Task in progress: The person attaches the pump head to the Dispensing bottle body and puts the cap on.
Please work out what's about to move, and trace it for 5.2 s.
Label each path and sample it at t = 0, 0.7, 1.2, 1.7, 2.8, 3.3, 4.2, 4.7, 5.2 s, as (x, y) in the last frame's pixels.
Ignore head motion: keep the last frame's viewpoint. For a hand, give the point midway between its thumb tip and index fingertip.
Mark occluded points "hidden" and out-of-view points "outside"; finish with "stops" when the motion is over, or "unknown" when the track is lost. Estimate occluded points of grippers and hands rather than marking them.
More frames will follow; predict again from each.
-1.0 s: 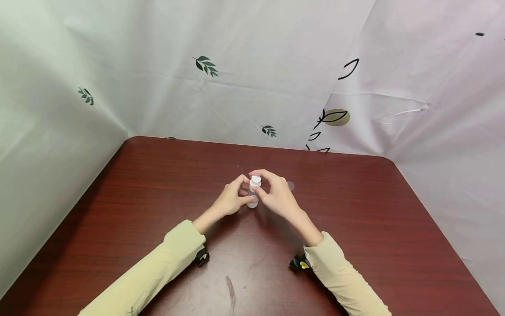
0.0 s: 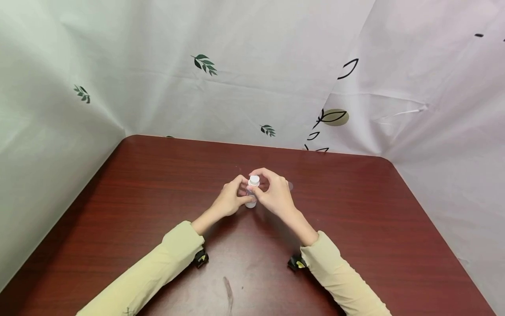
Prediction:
right hand: (246, 183) (245, 182) (245, 181) (246, 181) (246, 183) (245, 183) (254, 187) (260, 192) (272, 192)

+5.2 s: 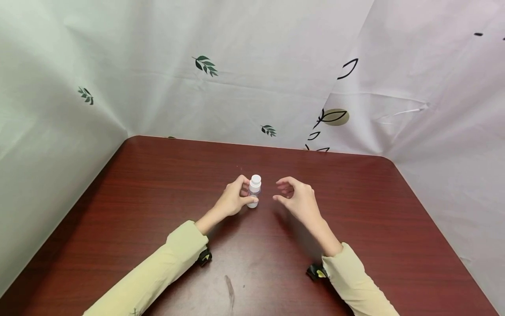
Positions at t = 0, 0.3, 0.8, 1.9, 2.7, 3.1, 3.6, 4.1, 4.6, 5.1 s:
right hand: (273, 191) (279, 191) (283, 188) (284, 184) (284, 189) (282, 191) (283, 191) (281, 191) (280, 192) (276, 192)

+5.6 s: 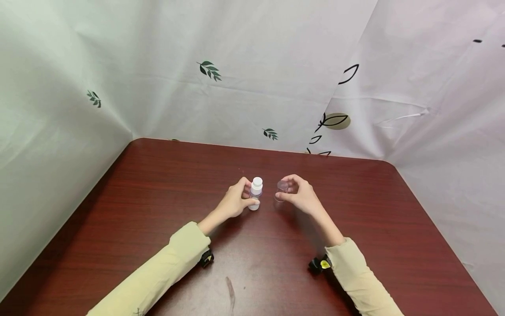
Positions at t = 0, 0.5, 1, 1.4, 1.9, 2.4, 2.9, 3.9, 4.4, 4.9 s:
clear plastic cap: (281, 191) (278, 188) (277, 184) (276, 182) (274, 179) (272, 176) (270, 173) (261, 173) (258, 176) (258, 178)
right hand: (277, 189) (273, 185) (271, 182) (271, 180) (268, 176) (266, 172) (263, 170) (254, 170) (253, 173) (252, 175)

